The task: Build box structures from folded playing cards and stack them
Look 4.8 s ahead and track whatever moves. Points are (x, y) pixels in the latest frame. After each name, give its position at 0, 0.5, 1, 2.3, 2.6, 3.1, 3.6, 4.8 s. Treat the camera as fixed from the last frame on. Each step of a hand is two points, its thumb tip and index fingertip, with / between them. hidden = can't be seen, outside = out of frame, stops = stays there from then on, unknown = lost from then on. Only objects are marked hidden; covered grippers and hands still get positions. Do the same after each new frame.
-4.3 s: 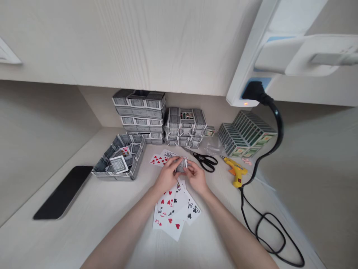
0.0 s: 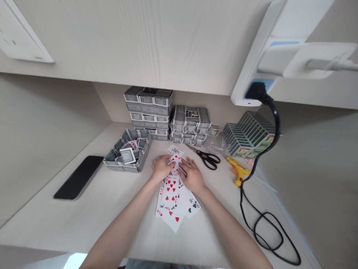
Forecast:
two of hearts card: (176, 162) (177, 158) (181, 161) (183, 163) stops
many-pip red hearts card: (174, 164) (175, 163) (188, 159) (189, 160) (190, 160) stops
left hand: (174, 162)/(171, 158) (173, 159)/(171, 154) (180, 161)/(178, 160) (180, 160)/(179, 161) (180, 160)/(179, 162) (180, 160)/(176, 167) (179, 160)/(175, 168) (178, 160)/(177, 166)
right hand: (180, 171)/(177, 164) (185, 166)/(184, 158) (188, 162)/(189, 159) (188, 163)/(186, 163) stops

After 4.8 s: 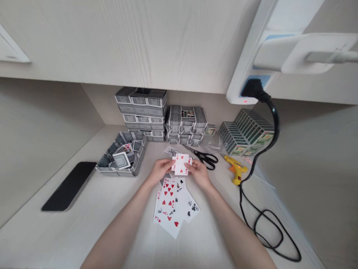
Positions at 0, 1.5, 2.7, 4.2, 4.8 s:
right hand: (186, 164)/(186, 164) (185, 166)/(187, 168) (180, 170)/(184, 171) (180, 170)/(184, 171) (184, 167)/(186, 169)

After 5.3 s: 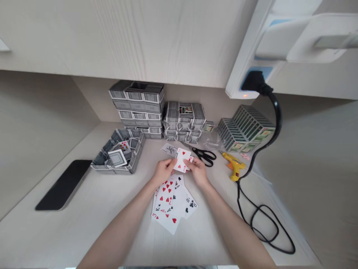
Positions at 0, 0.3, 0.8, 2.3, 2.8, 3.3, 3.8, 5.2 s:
left hand: (177, 160)/(173, 171) (177, 161)/(173, 171) (178, 162)/(175, 172) (178, 164)/(172, 169) (176, 163)/(171, 170) (181, 171)/(180, 176) (180, 169)/(178, 173) (181, 173)/(186, 168)

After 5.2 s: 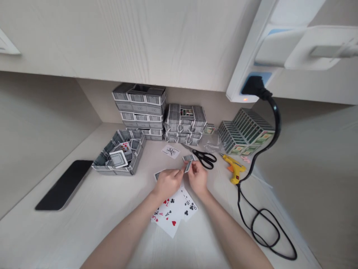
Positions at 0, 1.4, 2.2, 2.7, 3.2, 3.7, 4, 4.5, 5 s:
two of hearts card: (187, 167) (184, 165) (182, 163) (186, 163) (181, 161) (185, 164) (183, 162) (185, 164) (182, 167)
left hand: (181, 175)/(186, 170) (180, 172)/(181, 175) (176, 168)/(177, 172) (183, 172)/(181, 178) (177, 168)/(176, 173) (182, 172)/(179, 178) (180, 170)/(178, 176) (182, 173)/(181, 178) (180, 167)/(176, 176)
right hand: (189, 165)/(188, 165) (187, 165)/(184, 167) (186, 165)/(184, 166) (186, 166)/(186, 168) (187, 166)/(184, 168) (186, 167)/(186, 170) (187, 166)/(184, 166) (187, 166)/(186, 167) (191, 161)/(191, 172)

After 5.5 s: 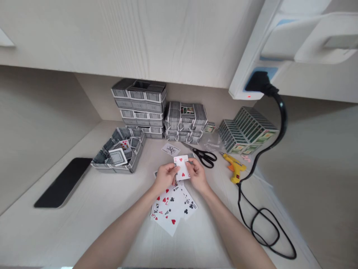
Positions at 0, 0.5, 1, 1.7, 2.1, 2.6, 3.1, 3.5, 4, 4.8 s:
two of hearts card: (182, 167) (180, 168) (178, 169) (178, 170) (178, 171) (176, 178) (176, 169) (174, 169) (174, 172) (179, 168)
left hand: (181, 167)/(176, 176) (177, 163)/(178, 162) (176, 164)/(177, 162) (175, 164)/(176, 164) (173, 165)/(176, 165) (175, 167)/(178, 170) (173, 160)/(178, 158) (180, 164)/(178, 162) stops
right hand: (186, 163)/(185, 164) (186, 163)/(184, 163) (185, 165)/(184, 167) (185, 164)/(185, 165) (184, 166)/(184, 166) (181, 166)/(182, 172) (184, 164)/(183, 168) (179, 168)/(176, 170) (177, 170)/(175, 173) (186, 165)/(183, 169)

